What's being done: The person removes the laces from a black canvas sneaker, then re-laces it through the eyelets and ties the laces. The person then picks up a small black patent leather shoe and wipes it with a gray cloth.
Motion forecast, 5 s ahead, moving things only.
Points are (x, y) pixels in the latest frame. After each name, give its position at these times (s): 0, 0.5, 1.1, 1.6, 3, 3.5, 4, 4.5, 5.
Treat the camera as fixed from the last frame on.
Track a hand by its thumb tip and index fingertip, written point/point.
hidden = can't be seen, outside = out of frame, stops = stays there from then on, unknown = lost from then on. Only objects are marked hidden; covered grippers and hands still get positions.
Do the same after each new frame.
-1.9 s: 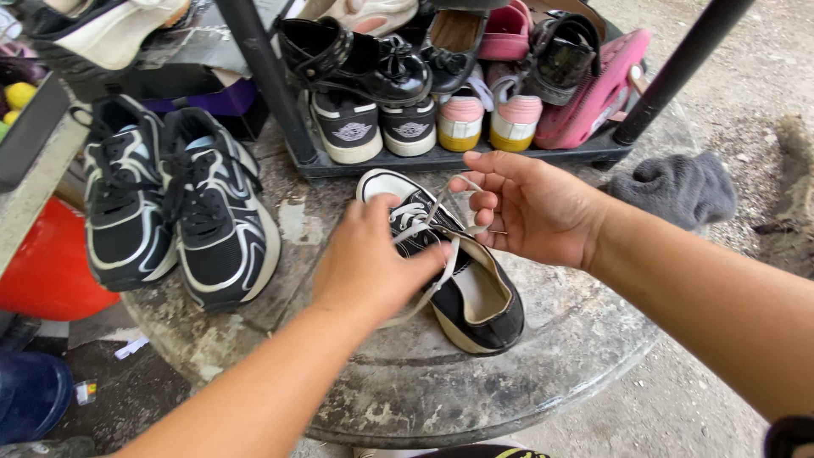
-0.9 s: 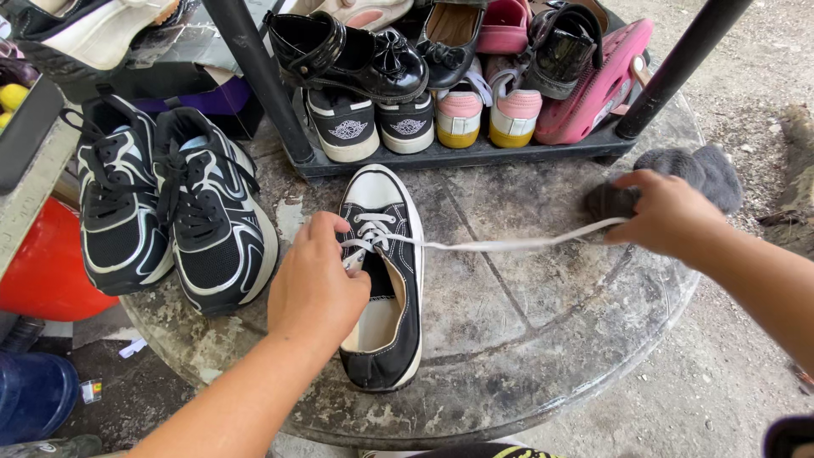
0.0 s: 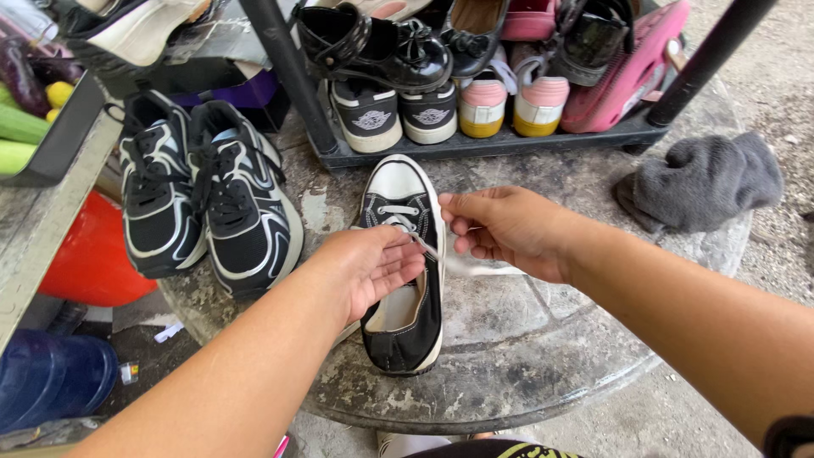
white shoelace: (410, 232) (398, 222) (418, 237) (434, 236) (419, 199) (423, 201) (418, 204) (403, 213) (400, 210)
left hand: (400, 231)/(412, 241) (400, 243)/(420, 264) (399, 237)/(423, 253) (430, 216)/(434, 243) (391, 171)/(415, 173) (401, 161)/(420, 170) (402, 185)/(400, 220) (399, 271)/(416, 248) (412, 243)/(423, 248)
right hand: (446, 198)/(441, 218) (426, 233)/(427, 232) (433, 244)/(440, 255) (435, 223)/(437, 247) (450, 219)/(438, 240) (461, 240)/(447, 256) (477, 250)/(465, 253) (423, 227)/(423, 224) (420, 243)/(421, 236)

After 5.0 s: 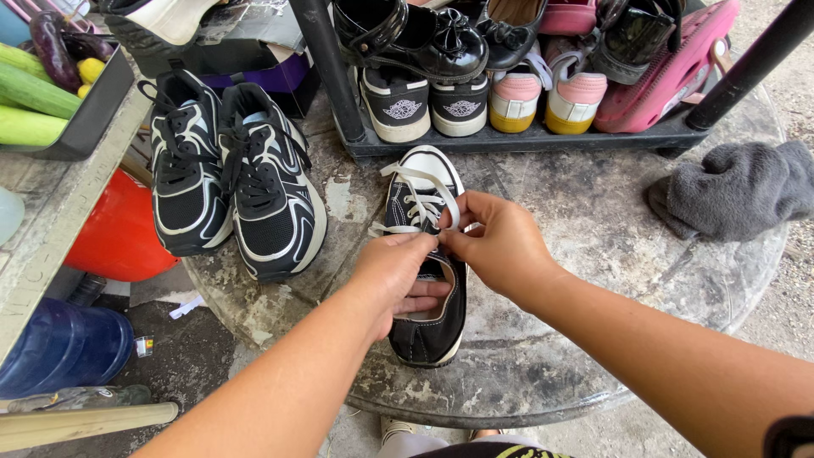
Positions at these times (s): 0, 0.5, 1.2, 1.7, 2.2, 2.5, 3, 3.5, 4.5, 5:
black canvas sneaker with white toe cap: (426, 257) (418, 259) (414, 259) (418, 261) (419, 260) (419, 257) (418, 261) (413, 263) (409, 265) (416, 259)
white shoelace: (425, 204) (418, 208) (415, 204) (414, 205) (416, 206) (415, 205) (445, 221) (394, 238) stops
left hand: (435, 238)/(444, 243) (422, 247)/(432, 254) (418, 242)/(427, 239) (414, 239)/(426, 247) (420, 249)/(431, 239) (424, 245)/(431, 244) (414, 257)/(418, 268) (231, 279)/(230, 298) (412, 272)/(405, 261) (412, 288)/(404, 299)
right hand: (443, 239)/(444, 231) (447, 226)/(441, 226) (447, 211)/(445, 214) (436, 210)/(438, 212) (444, 204)/(444, 208) (432, 218)/(435, 223) (603, 158)/(612, 191) (459, 239)/(467, 225) (433, 234)/(441, 245) (427, 232)/(437, 237)

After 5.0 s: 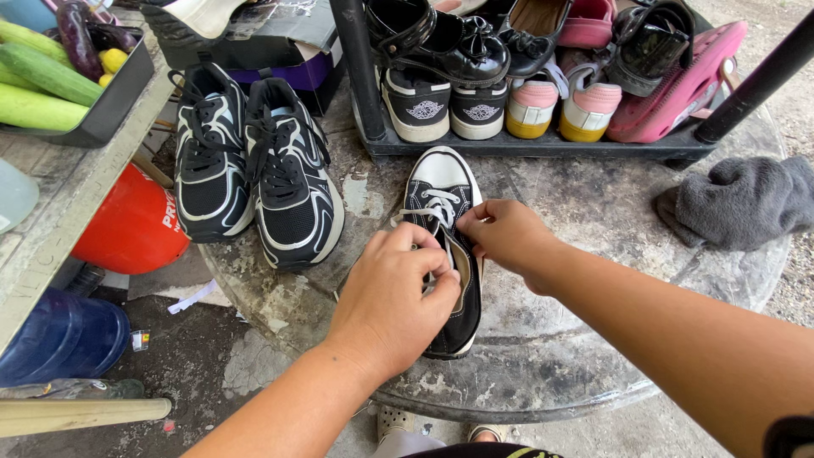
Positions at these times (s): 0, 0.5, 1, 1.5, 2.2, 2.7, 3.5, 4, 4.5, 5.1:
black canvas sneaker with white toe cap: (444, 252) (473, 257) (483, 255) (493, 250) (493, 250) (493, 250) (477, 235) (470, 229) (484, 232) (486, 231)
white shoelace: (439, 223) (465, 242) (466, 251) (485, 255) (520, 258) (481, 268) (451, 227) (452, 214) (461, 219) (462, 221)
left hand: (454, 274)/(442, 285) (461, 222)/(446, 220) (460, 264)/(470, 279) (460, 234)/(474, 272) (495, 190)/(520, 190) (423, 202)/(455, 237) (437, 240)/(441, 248) (456, 228)/(445, 223) (458, 227)/(452, 225) (462, 235)/(458, 238)
right hand: (455, 225)/(462, 231) (505, 260)/(507, 241) (487, 246)/(492, 263) (497, 220)/(477, 245) (500, 216)/(484, 246) (438, 227)/(440, 262) (472, 240)/(479, 246) (484, 244)/(494, 223) (499, 229)/(474, 231) (488, 234)/(476, 235)

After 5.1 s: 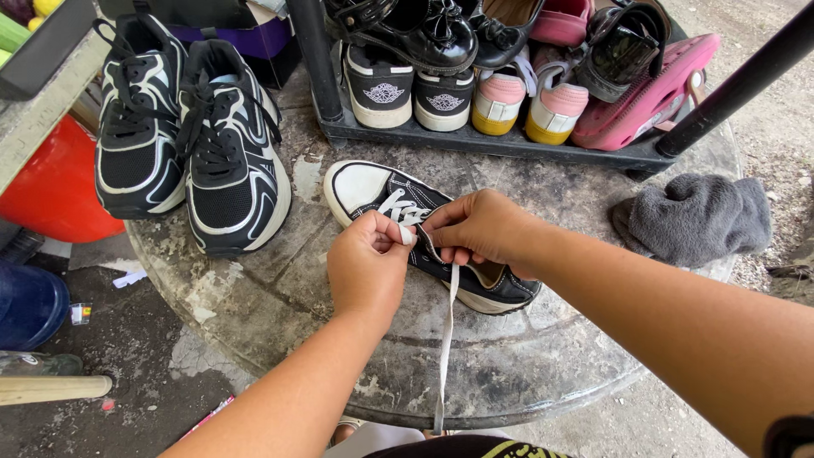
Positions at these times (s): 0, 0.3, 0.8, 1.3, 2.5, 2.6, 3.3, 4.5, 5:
black canvas sneaker with white toe cap: (432, 238) (428, 239) (427, 233) (426, 247) (425, 246) (425, 247) (436, 256) stops
white shoelace: (410, 224) (419, 221) (447, 232) (434, 239) (434, 238) (436, 239) (427, 241) (440, 230) (443, 221)
left hand: (409, 238)/(404, 243) (425, 245)/(394, 235) (422, 247)/(348, 202) (398, 242)/(380, 215) (420, 249)/(400, 217) (423, 252)/(412, 224) (388, 275)/(368, 315) (418, 216)/(421, 209) (427, 209)/(422, 205)
right hand: (435, 240)/(424, 240) (451, 226)/(454, 228) (792, 300)/(779, 309) (459, 261)/(458, 247) (494, 260)/(494, 260) (490, 259)/(493, 261) (499, 196)/(491, 211) (450, 207)/(458, 223) (444, 205)/(440, 215)

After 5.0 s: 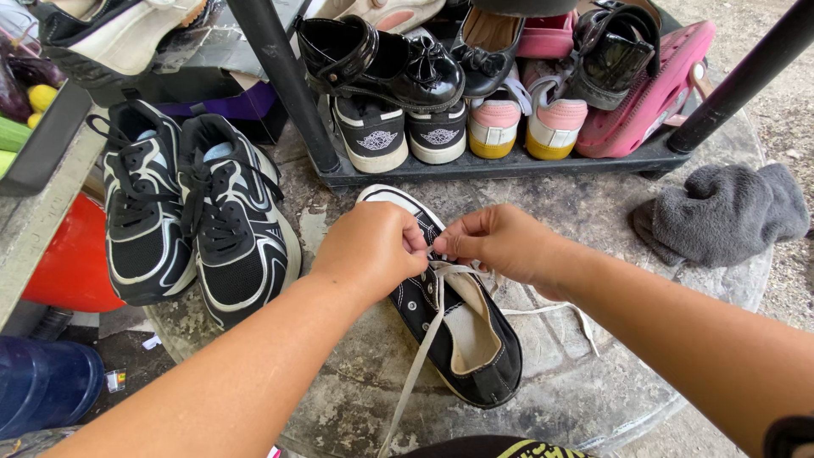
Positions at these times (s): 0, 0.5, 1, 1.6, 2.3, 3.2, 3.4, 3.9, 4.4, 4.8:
black canvas sneaker with white toe cap: (441, 295) (435, 290) (439, 300) (431, 321) (414, 355) stops
white shoelace: (439, 265) (430, 256) (425, 270) (419, 286) (415, 296) (426, 287) (442, 290) (451, 279) (437, 258) (440, 256)
left hand: (419, 256)/(414, 251) (435, 284)/(410, 240) (423, 294)/(388, 251) (415, 318)/(395, 322) (414, 349)/(379, 360) (438, 292)/(454, 322) (440, 277)/(467, 282) (452, 241)/(455, 263) (410, 224)/(422, 235) (420, 237)/(434, 243)
right hand: (437, 249)/(435, 257) (449, 248)/(452, 256) (450, 270)/(459, 264) (452, 301)/(463, 290) (452, 317)/(474, 333) (504, 311)/(505, 300) (508, 329)/(510, 316) (460, 247)/(461, 289) (442, 253)/(434, 286) (444, 256)/(442, 290)

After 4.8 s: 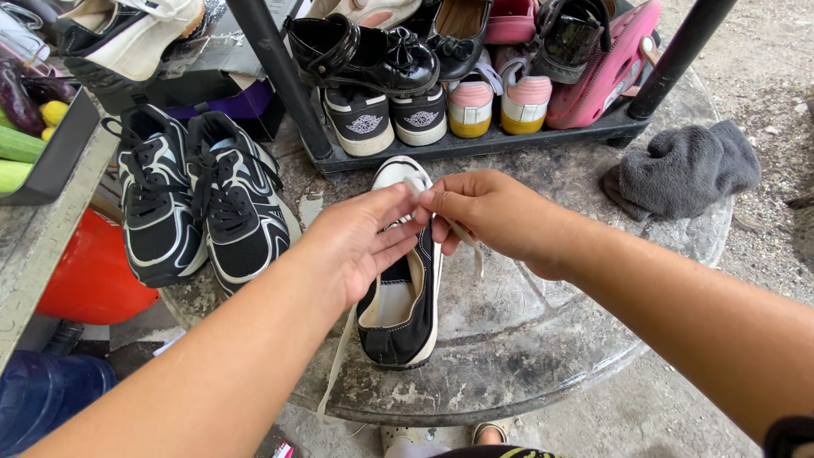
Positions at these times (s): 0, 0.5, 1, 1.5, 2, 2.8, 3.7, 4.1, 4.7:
black canvas sneaker with white toe cap: (398, 262) (398, 262) (428, 248) (437, 242) (428, 244) (398, 257) (365, 280) (341, 290) (351, 271)
white shoelace: (422, 201) (399, 210) (419, 205) (416, 208) (413, 214) (413, 228) (390, 256) (360, 264) (375, 238)
left hand: (404, 187)/(418, 195) (326, 143)/(338, 154) (440, 241)/(412, 279) (423, 248)/(420, 253) (416, 255)/(421, 250) (397, 262)/(389, 271) (173, 358)/(163, 372) (316, 286)/(318, 281) (366, 258)/(371, 285)
right hand: (424, 197)/(426, 229) (451, 234)/(441, 253) (465, 217)/(453, 209) (437, 229)/(430, 224) (446, 236)/(430, 233) (491, 197)/(494, 186) (406, 231)/(414, 234) (394, 254)/(397, 251) (392, 242)/(412, 245)

